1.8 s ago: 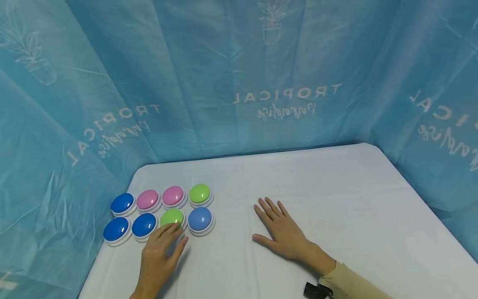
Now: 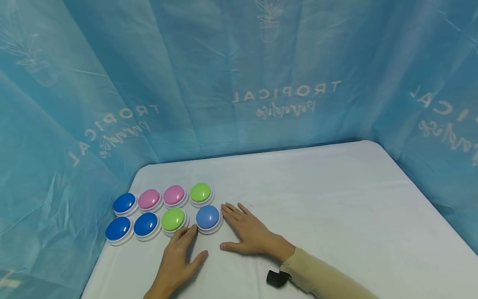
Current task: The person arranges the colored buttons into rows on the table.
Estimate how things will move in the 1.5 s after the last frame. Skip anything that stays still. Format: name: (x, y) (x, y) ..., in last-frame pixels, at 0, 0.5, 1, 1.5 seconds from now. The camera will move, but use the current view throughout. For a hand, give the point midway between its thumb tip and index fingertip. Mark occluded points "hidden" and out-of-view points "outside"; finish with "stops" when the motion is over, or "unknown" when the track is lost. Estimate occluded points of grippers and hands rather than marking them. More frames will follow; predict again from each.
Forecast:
light blue button: (208, 218) (223, 215) (241, 210) (264, 199)
left hand: (202, 238) (220, 240) (238, 235) (261, 222)
right hand: (222, 227) (237, 228) (253, 225) (275, 214)

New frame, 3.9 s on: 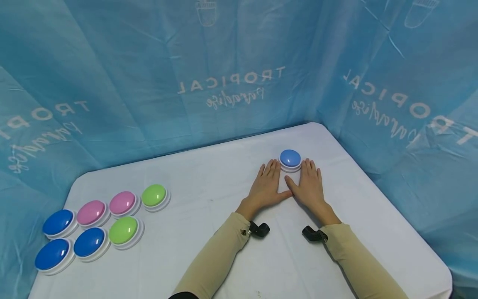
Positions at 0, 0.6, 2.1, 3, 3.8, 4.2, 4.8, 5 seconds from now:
left hand: (287, 177) (286, 176) (228, 225) (180, 225) (158, 211) stops
right hand: (296, 170) (296, 171) (239, 209) (195, 208) (166, 199) stops

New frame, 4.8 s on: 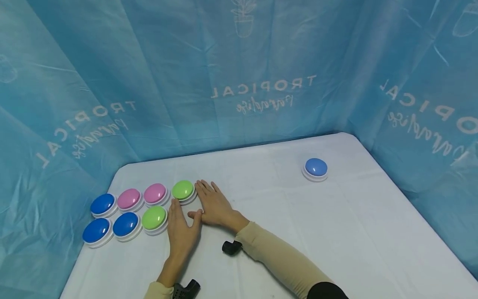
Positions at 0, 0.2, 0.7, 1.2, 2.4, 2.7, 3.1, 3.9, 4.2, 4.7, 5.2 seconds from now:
green button: (184, 191) (184, 190) (189, 191) (213, 190) (264, 177) stops
left hand: (188, 205) (186, 203) (191, 205) (215, 208) (264, 195) (266, 194) (265, 195) (262, 210) (255, 220) (230, 237) (196, 245)
right hand: (192, 198) (192, 196) (197, 198) (221, 197) (270, 185) (273, 183) unknown

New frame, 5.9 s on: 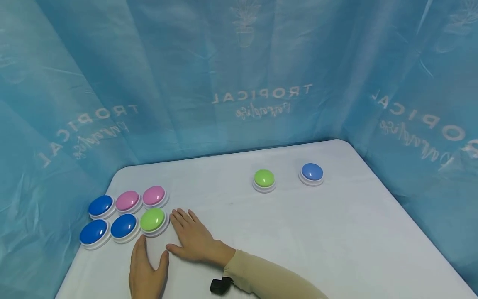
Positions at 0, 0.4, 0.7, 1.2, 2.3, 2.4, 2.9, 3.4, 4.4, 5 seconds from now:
green button: (154, 221) (154, 220) (158, 221) (174, 218) (214, 190) (214, 188) stops
left hand: (154, 245) (150, 238) (155, 239) (172, 238) (211, 210) (211, 208) (213, 204) (213, 204) (202, 226) (162, 223)
right hand: (170, 230) (166, 226) (169, 226) (185, 228) (220, 199) (221, 196) (222, 194) (222, 194) (217, 215) (180, 218)

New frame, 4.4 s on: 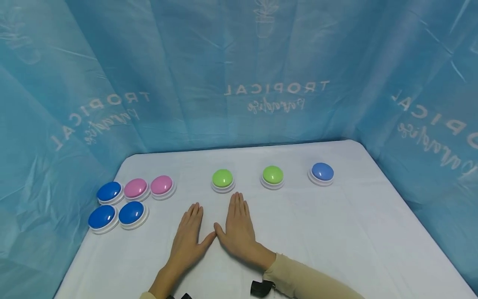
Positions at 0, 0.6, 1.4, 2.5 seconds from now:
left hand: (208, 220) (169, 215) (163, 202) (166, 238)
right hand: (224, 210) (187, 210) (177, 191) (168, 231)

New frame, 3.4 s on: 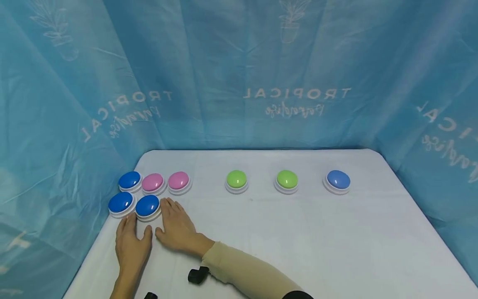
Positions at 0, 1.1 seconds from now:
dark blue button: (148, 207) (167, 214)
left hand: (139, 222) (161, 227)
right hand: (159, 214) (178, 229)

